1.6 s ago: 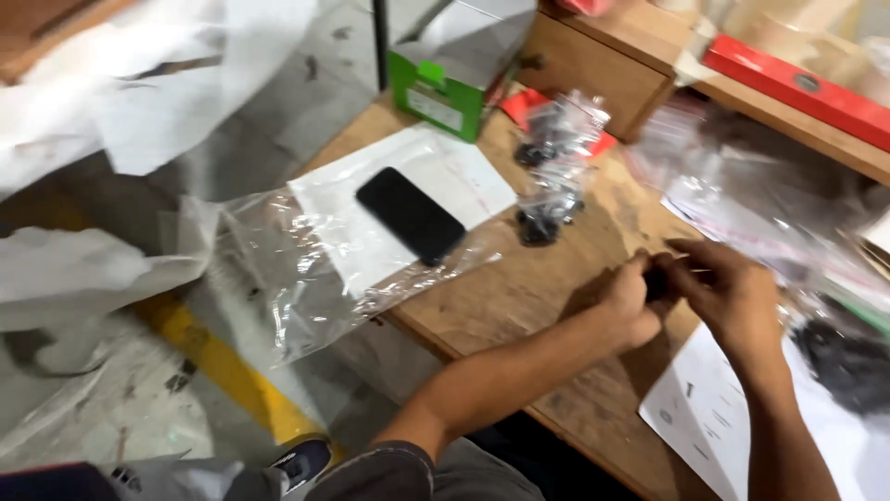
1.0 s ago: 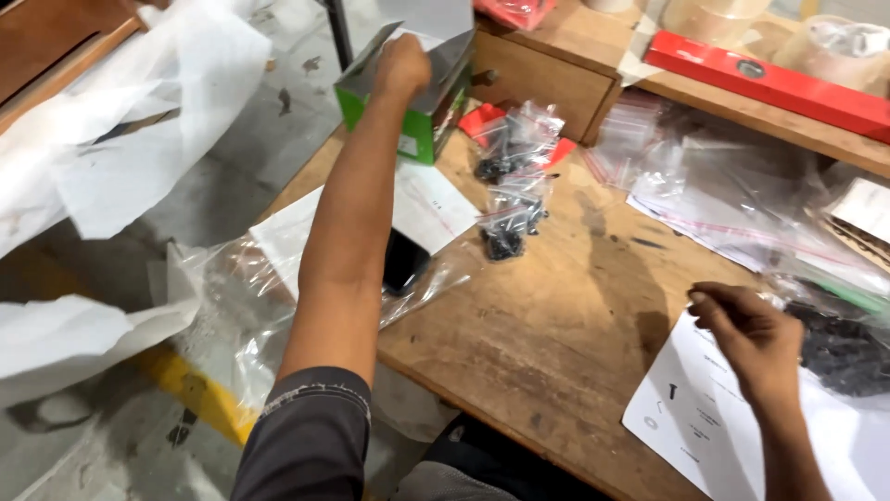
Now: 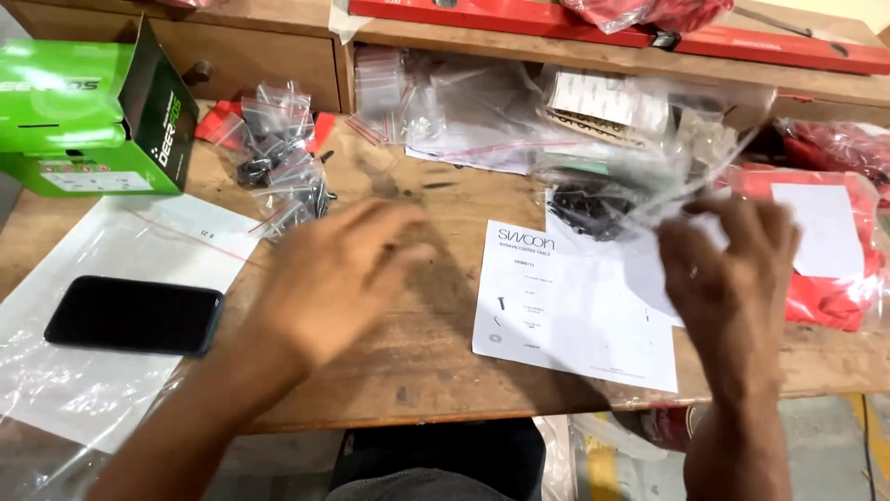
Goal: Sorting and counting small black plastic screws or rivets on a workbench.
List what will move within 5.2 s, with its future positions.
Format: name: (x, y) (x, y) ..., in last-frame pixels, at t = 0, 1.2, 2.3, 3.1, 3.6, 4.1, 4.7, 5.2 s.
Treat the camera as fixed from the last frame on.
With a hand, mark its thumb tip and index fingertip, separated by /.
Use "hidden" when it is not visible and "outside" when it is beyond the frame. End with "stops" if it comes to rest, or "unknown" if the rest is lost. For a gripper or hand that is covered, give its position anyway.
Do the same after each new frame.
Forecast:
large clear zip bag of black screws: (633, 181) (602, 217) (583, 211) (586, 211) (592, 216) (593, 219) (598, 214) (605, 217)
left hand: (422, 253)/(418, 219) (677, 295)/(682, 281) (593, 270)/(592, 256) (493, 238)/(494, 232) (493, 238)/(494, 232) (495, 239)/(496, 235) (498, 242)/(499, 237) (505, 244)/(505, 240)
right hand: (653, 242)/(656, 239) (576, 224)/(595, 185) (553, 223)/(558, 193) (546, 227)/(560, 174) (552, 216)/(564, 174) (565, 216)/(560, 189) (605, 199)/(564, 182) (595, 186)/(567, 181)

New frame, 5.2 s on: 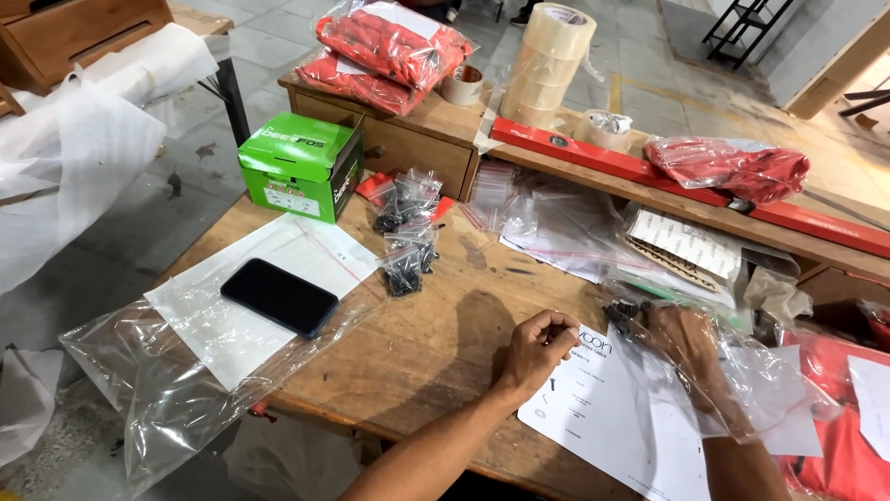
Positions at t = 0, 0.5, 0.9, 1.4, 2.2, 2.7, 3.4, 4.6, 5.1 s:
large clear zip bag of black screws: (679, 351) (683, 337) (684, 335) (683, 335) (717, 341) (691, 334) stops
handful of black screws: hidden hidden (673, 329) (674, 331) (770, 319) (857, 258) (590, 276) (556, 320) (556, 322)
left hand: (576, 333)/(577, 332) (578, 338)/(580, 335) (582, 341)/(583, 339) (588, 342)/(588, 341) (598, 366)/(598, 360) (595, 359)/(595, 350) (499, 299)/(499, 285) (536, 304)/(537, 293) (562, 346)/(547, 298)
right hand: (671, 319)/(645, 306) (688, 283)/(657, 295) (693, 338)/(680, 299) (706, 315)/(689, 302) (790, 289)/(780, 288) outside/(873, 233) (608, 255)/(597, 253) (594, 303)/(584, 297) (585, 312)/(579, 303)

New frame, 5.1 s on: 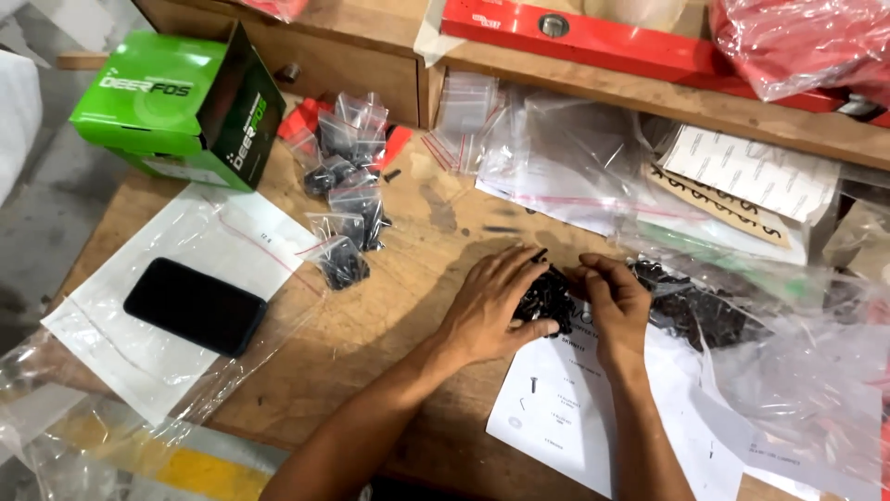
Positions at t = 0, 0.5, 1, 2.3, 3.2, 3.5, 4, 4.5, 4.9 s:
white Swoon instruction sheet: (601, 411) (601, 411) (601, 411) (601, 411) (601, 411) (601, 411) (601, 411) (601, 411) (621, 406)
left hand: (555, 327)/(541, 258) (534, 320)/(537, 271) (509, 306)/(529, 266) (501, 340)/(509, 326) (515, 338)/(507, 328) (506, 323)/(507, 314) (498, 324)/(508, 323) (522, 348)/(521, 338) (522, 346)/(521, 336)
right hand: (594, 270)/(586, 255) (578, 291)/(572, 276) (593, 286)/(587, 268) (604, 379)/(610, 361) (635, 430)/(645, 423) (658, 449)/(673, 440) outside (753, 499)/outside (704, 469)/(719, 479)

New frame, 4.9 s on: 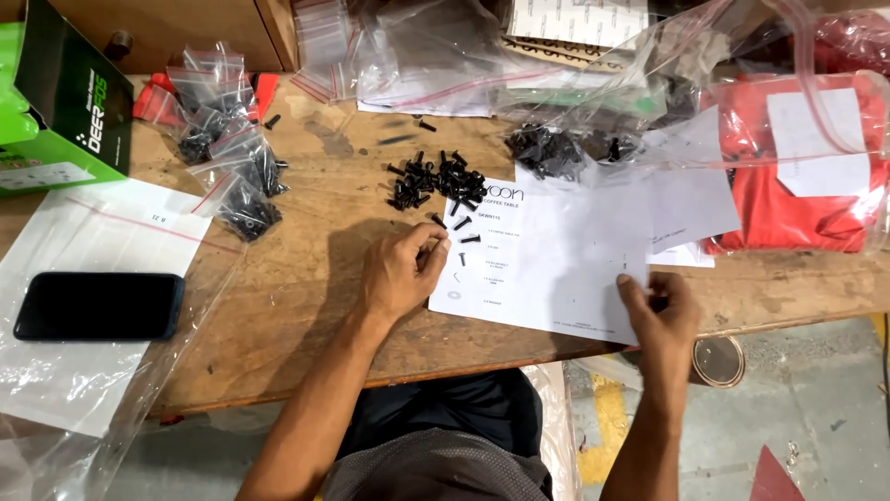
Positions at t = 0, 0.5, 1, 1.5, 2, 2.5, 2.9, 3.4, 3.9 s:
white Swoon instruction sheet: (540, 257) (502, 267) (513, 265) (508, 276) (504, 277) stops
left hand: (446, 243)/(443, 236) (451, 243)/(443, 237) (503, 295)/(491, 277) (487, 299)/(480, 317) (485, 300)/(478, 317) (485, 298)/(477, 318) (487, 298)/(474, 321) stops
right hand: (618, 284)/(632, 289) (524, 283)/(536, 279) (521, 227)/(569, 197) (564, 201)/(594, 195) (597, 136)/(606, 131) (596, 129)/(615, 138) (599, 124)/(623, 137) (605, 135)/(616, 146) (618, 138)/(623, 135)

